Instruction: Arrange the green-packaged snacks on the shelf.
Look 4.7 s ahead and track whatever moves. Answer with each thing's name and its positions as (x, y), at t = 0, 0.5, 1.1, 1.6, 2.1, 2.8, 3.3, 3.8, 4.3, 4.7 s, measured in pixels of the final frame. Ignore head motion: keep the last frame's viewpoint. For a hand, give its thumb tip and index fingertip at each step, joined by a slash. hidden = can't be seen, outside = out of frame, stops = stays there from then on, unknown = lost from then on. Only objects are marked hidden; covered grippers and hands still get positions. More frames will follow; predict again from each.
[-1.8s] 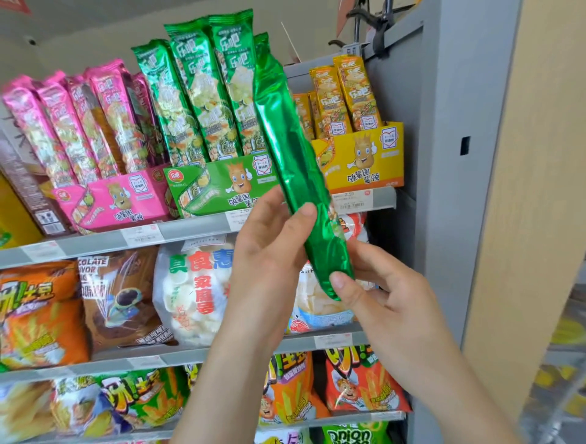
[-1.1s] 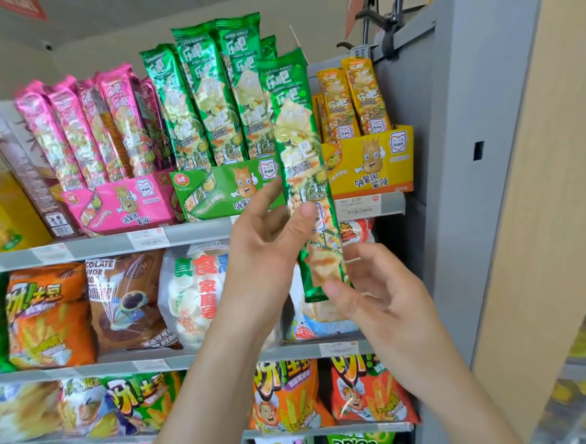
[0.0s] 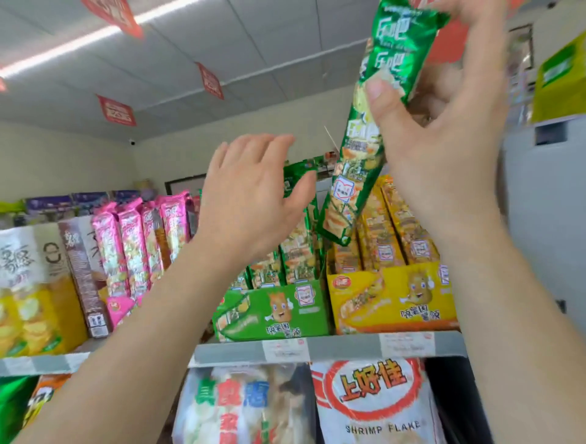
long green snack packet: (371, 124) (308, 211) (317, 229) hidden hidden hidden hidden hidden hidden hidden
long green snack packet: hidden hidden hidden hidden (295, 224) (369, 229) (375, 357) outside outside outside
left hand: (309, 175)/(287, 147) (297, 201)/(279, 181) (317, 198)/(301, 171) (286, 191)/(281, 179) (283, 185)/(279, 189) (275, 164)/(286, 157) (321, 258)/(325, 294) (308, 341)/(319, 327) (190, 358)/(204, 360) (220, 368)/(211, 329)
right hand: (378, 79)/(422, 22) (307, 167)/(310, 146) (319, 227)/(312, 213) (301, 254)/(289, 253) (283, 186)/(283, 184) (357, 136)/(339, 128) (348, 261)/(326, 228) outside/(332, 409) outside outside

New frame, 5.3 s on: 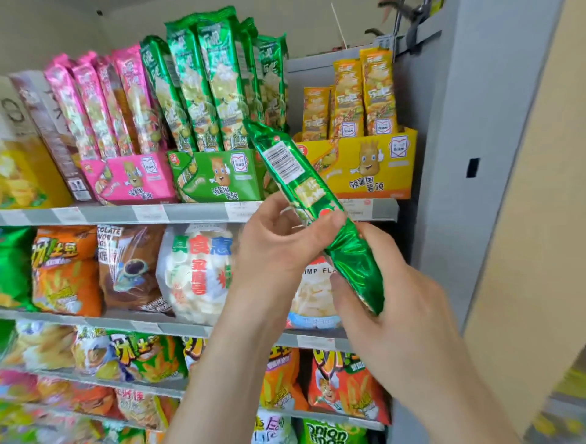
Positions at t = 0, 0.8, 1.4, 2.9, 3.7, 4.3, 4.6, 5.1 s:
long green snack packet: (319, 211) (267, 186) (215, 167) (273, 203) outside outside (266, 33) (270, 84)
left hand: (342, 217)/(328, 198) (305, 219)/(299, 205) (257, 208)/(249, 201) (270, 255)/(305, 232) (284, 145)/(250, 168) (257, 36)/(255, 23) (246, 42)/(239, 36) (248, 37)/(264, 18)
right hand: (328, 286)/(335, 228) (308, 260)/(306, 243) (270, 268)/(276, 239) (265, 153)/(307, 78) outside outside outside (275, 9)/(274, 9)

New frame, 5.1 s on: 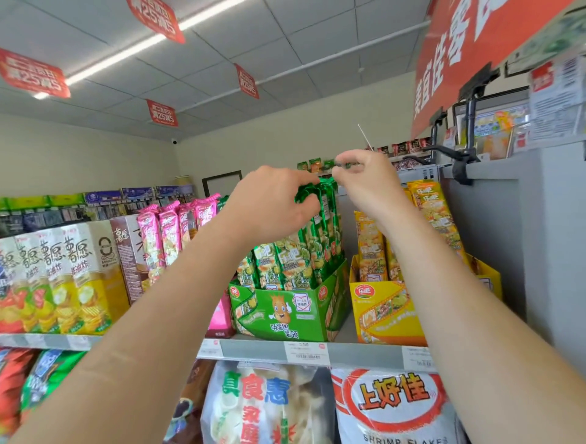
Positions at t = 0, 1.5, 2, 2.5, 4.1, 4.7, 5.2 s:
long green snack packet: hidden (367, 389) outside outside (267, 377) (255, 375) (226, 353)
left hand: (311, 191)/(323, 173) (313, 289)/(329, 311) (297, 322)/(311, 307) (241, 328)/(252, 347) (294, 393)/(288, 368) (279, 386)/(282, 364) (263, 398)/(268, 371)
right hand: (331, 164)/(329, 161) (347, 306)/(338, 283) (329, 385)/(291, 358) outside/(276, 418) outside/(290, 425) unknown

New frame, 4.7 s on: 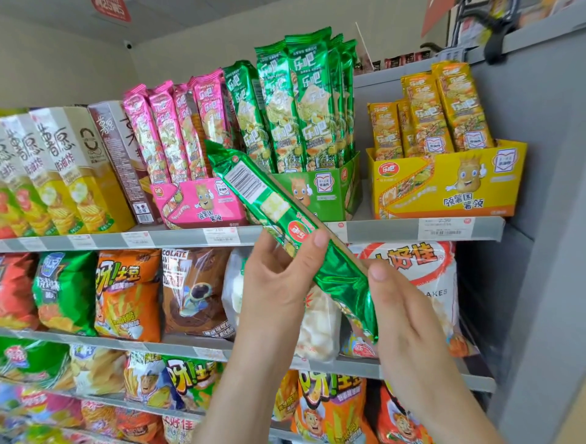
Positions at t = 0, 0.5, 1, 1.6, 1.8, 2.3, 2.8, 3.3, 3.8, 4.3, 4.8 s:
long green snack packet: (295, 233) (269, 210) (273, 217) (277, 199) (309, 227) (355, 200) (371, 199) outside outside (361, 75) (360, 99)
left hand: (325, 236)/(317, 227) (314, 241)/(307, 230) (297, 246)/(309, 222) (323, 280)/(308, 264) (323, 304)/(327, 270) (340, 308)/(325, 254) (350, 323)/(337, 296) (350, 89)/(343, 122) (365, 66)/(357, 46) (335, 57)/(354, 52) (306, 99)/(330, 31)

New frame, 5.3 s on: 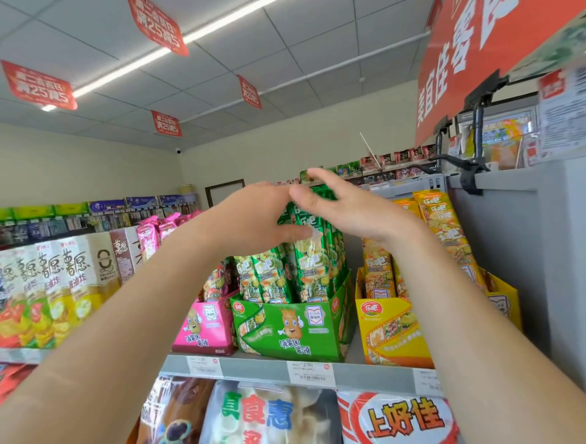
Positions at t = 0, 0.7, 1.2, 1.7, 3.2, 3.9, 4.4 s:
long green snack packet: (273, 270) (273, 270) (268, 257) (229, 212) (201, 425) outside outside
left hand: (315, 225)/(315, 177) (281, 237)/(273, 195) (280, 242)/(271, 208) (225, 164)/(211, 136) (175, 255)/(174, 288) (172, 374)/(200, 391) (148, 388)/(180, 390)
right hand: (293, 178)/(303, 166) (303, 218)/(300, 187) (306, 254)/(299, 235) (286, 289)/(297, 287) outside/(246, 434) outside outside

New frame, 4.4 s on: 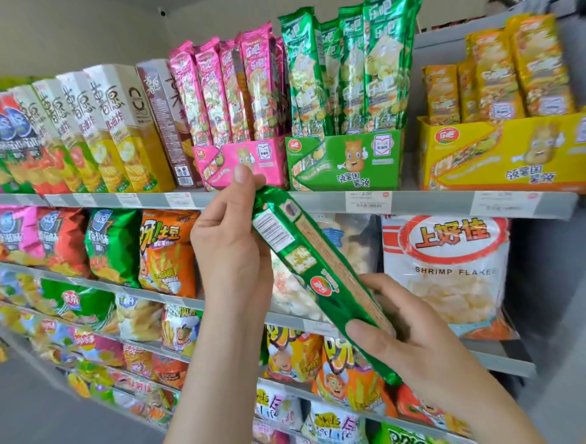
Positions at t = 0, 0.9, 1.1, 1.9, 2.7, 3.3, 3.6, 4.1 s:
long green snack packet: (320, 279) (327, 259) (322, 255) (292, 235) (306, 217) (295, 13) outside (351, 83)
left hand: (248, 172)/(271, 184) (333, 228)/(326, 213) (295, 213)/(311, 204) (278, 210)/(289, 202) (344, 252)/(332, 224) (299, 23)/outside outside (361, 43)/outside
right hand: (349, 326)/(339, 285) (362, 286)/(334, 269) (374, 285)/(323, 292) (339, 321)/(332, 285) (330, 325)/(354, 301) (368, 148)/(373, 121) outside (389, 21)/outside

